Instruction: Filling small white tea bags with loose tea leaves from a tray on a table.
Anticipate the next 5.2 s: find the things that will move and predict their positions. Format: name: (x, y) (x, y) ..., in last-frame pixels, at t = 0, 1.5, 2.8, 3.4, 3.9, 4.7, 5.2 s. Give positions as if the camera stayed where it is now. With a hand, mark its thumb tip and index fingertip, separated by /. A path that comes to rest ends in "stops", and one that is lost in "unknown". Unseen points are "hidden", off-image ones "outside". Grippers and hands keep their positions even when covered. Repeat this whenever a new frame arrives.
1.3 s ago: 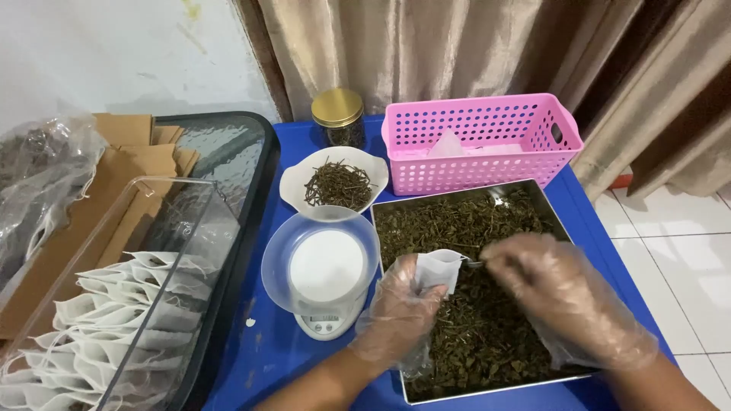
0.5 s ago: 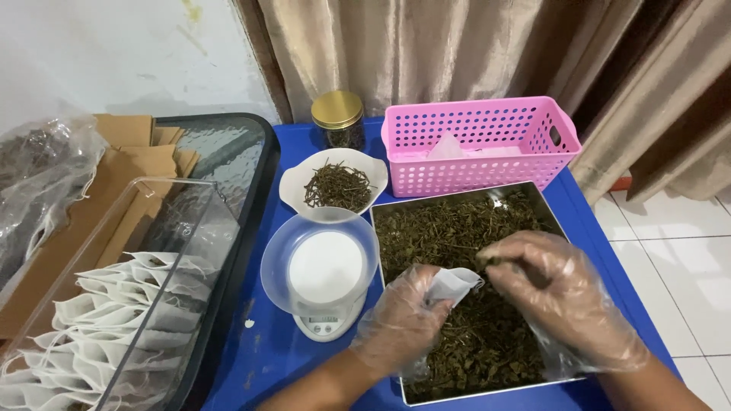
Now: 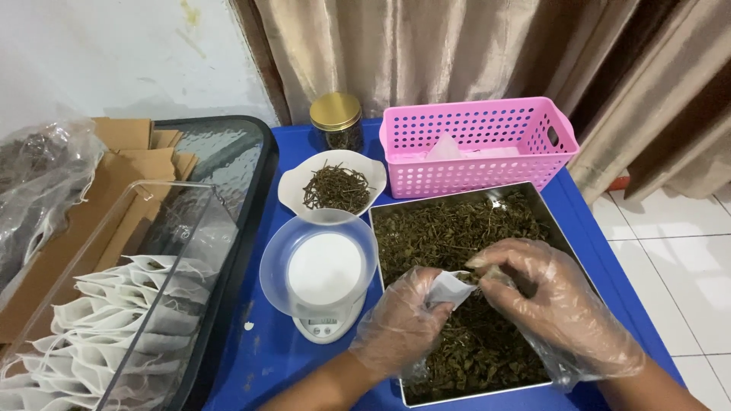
left hand: (449, 303)/(452, 281) (447, 294)/(456, 280) (454, 303)/(453, 280) (450, 296)/(450, 293) (450, 297)/(450, 293) (447, 298)/(444, 275) (431, 294)/(440, 271)
right hand: (481, 281)/(470, 267) (450, 305)/(436, 285) (462, 286)/(465, 293) (457, 297)/(455, 283) (461, 288)/(455, 283) (480, 271)/(473, 263) (484, 267)/(480, 254)

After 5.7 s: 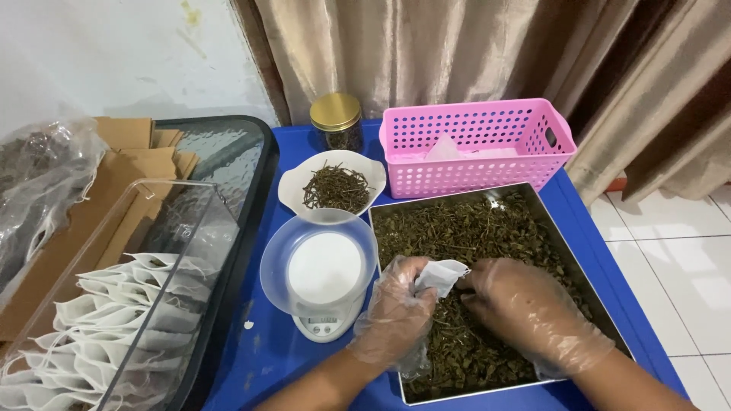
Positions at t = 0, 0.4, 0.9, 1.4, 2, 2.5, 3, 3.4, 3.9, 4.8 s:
small white tea bag: (440, 276) (439, 277) (446, 281) (445, 283) (445, 290) (442, 284) (444, 285) (479, 229) (316, 265) (323, 263)
left hand: (430, 287)/(434, 267) (431, 286)/(437, 265) (435, 295)/(445, 273) (436, 298)/(442, 274) (440, 300)/(447, 278) (446, 295)/(447, 276) (452, 305)/(447, 265) (461, 350)/(466, 307) (448, 410)/(475, 385) (443, 366)/(464, 342)
right hand: (470, 302)/(465, 295) (475, 300)/(488, 296) (483, 262)/(477, 272) (473, 266)/(473, 285) (460, 282)/(465, 283) (450, 296)/(436, 282) (456, 285)/(458, 284) (493, 233)/(506, 231) (322, 252)/(321, 260) (407, 280)/(434, 302)

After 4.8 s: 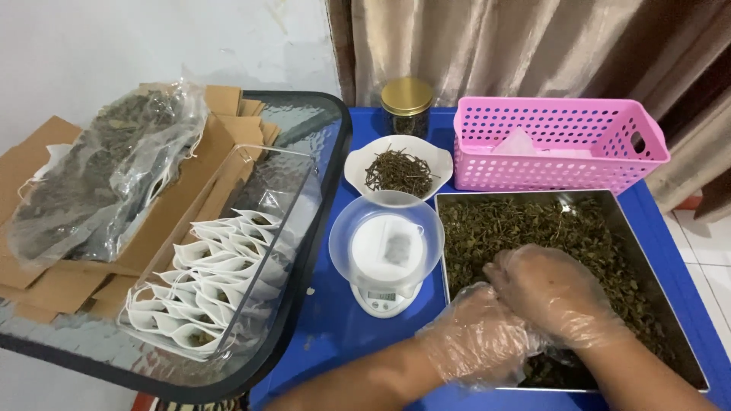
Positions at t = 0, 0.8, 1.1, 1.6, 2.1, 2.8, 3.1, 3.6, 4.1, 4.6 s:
small white tea bag: (399, 245) (399, 245) (399, 245) (392, 243) (358, 207) hidden hidden hidden (228, 211) hidden
left hand: (514, 358)/(537, 339) (530, 360)/(528, 352) (544, 344)/(546, 334) (524, 358)/(519, 348) (335, 341)/(304, 319) (204, 294)/(138, 241) (262, 305)/(146, 222) (242, 298)/(147, 222) (234, 296)/(134, 221) (235, 296)/(126, 219)
right hand: (486, 270)/(511, 296) (481, 268)/(480, 267) (413, 243)/(418, 237) (392, 244)/(365, 197) (338, 207)/(349, 204) (153, 206)/(199, 229) (188, 206)/(240, 218) (203, 211)/(251, 199) (229, 210)/(257, 210) (185, 211)/(220, 234)

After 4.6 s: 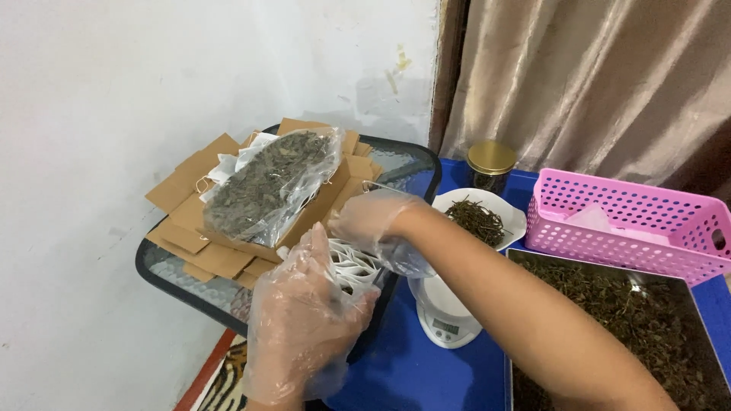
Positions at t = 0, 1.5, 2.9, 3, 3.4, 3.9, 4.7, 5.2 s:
small white tea bag: (589, 218) (589, 218) (589, 218) (589, 218) (589, 218) (589, 218) (650, 227) (560, 327)
left hand: (371, 291)/(316, 224) (374, 282)/(321, 221) (601, 399)/(603, 407) outside outside (640, 405)/(647, 401) (610, 338)/(620, 336) (573, 321)/(566, 304)
right hand: (344, 225)/(365, 246) (349, 249)/(368, 263) (594, 288)/(618, 310) (632, 307)/(660, 328) (673, 266)/(673, 284) (623, 205)/(632, 220) (690, 231)/(680, 243) (617, 321)/(618, 322)

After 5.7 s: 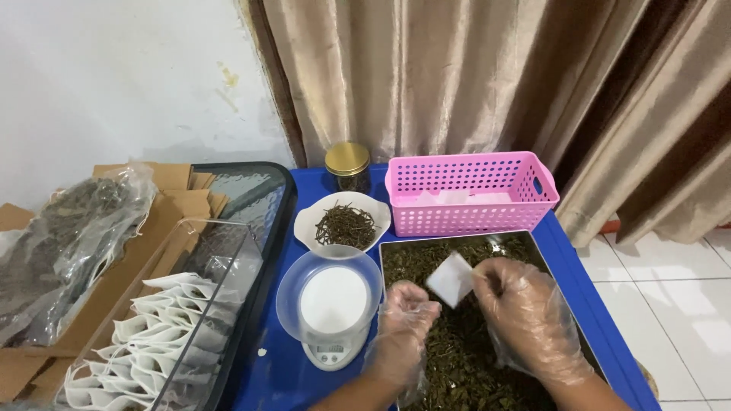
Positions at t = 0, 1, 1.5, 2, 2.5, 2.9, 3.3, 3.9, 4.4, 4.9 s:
small white tea bag: (451, 279) (439, 299) (440, 304) (441, 288) (443, 293) (438, 294) (445, 296) (447, 299) (449, 319) (452, 340)
left hand: (437, 309)/(428, 298) (444, 310)/(443, 314) (440, 309)/(440, 319) (440, 304)/(438, 316) (438, 310)/(437, 318) (439, 311)/(439, 317) (444, 319)/(446, 315) (449, 328)/(450, 319) (447, 327)/(459, 329) (453, 329)/(446, 340)
right hand: (469, 279)/(467, 288) (444, 305)/(447, 319) (449, 302)/(453, 323) (442, 303)/(445, 318) (447, 306)/(459, 318) (450, 307)/(449, 308) (451, 308)/(457, 313) (456, 306)/(470, 314) (440, 327)/(456, 330) (441, 339)/(434, 310)

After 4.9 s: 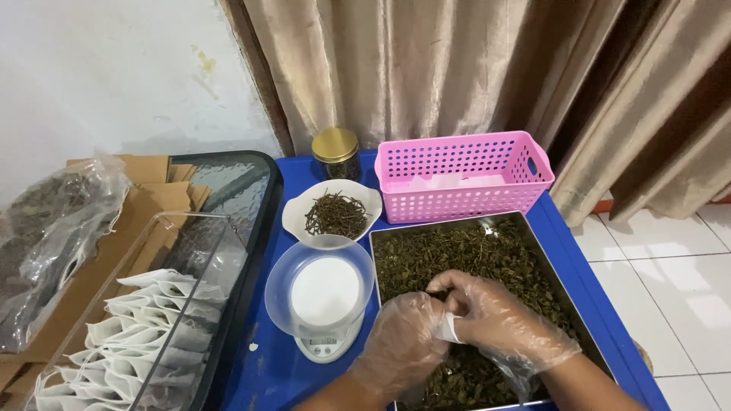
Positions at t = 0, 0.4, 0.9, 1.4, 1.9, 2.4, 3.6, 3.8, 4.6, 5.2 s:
small white tea bag: (448, 328) (440, 319) (451, 328) (452, 331) (446, 321) (427, 301) (435, 305) (433, 304) (417, 289) (425, 294)
left hand: (448, 317)/(442, 328) (440, 319)/(435, 321) (437, 339)/(437, 328) (435, 342)/(435, 339) (439, 334)/(435, 333) (413, 285)/(416, 292) (430, 311)/(427, 312) (433, 307)/(426, 307) (412, 281)/(414, 290) (409, 283)/(409, 287)
right hand: (436, 327)/(429, 298) (444, 309)/(437, 298) (450, 268)/(421, 268) (403, 248)/(408, 257) (446, 268)/(430, 265) (465, 283)/(457, 271) (453, 298)/(446, 296) (445, 299)/(439, 297) (454, 305)/(433, 297) (474, 282)/(458, 277)

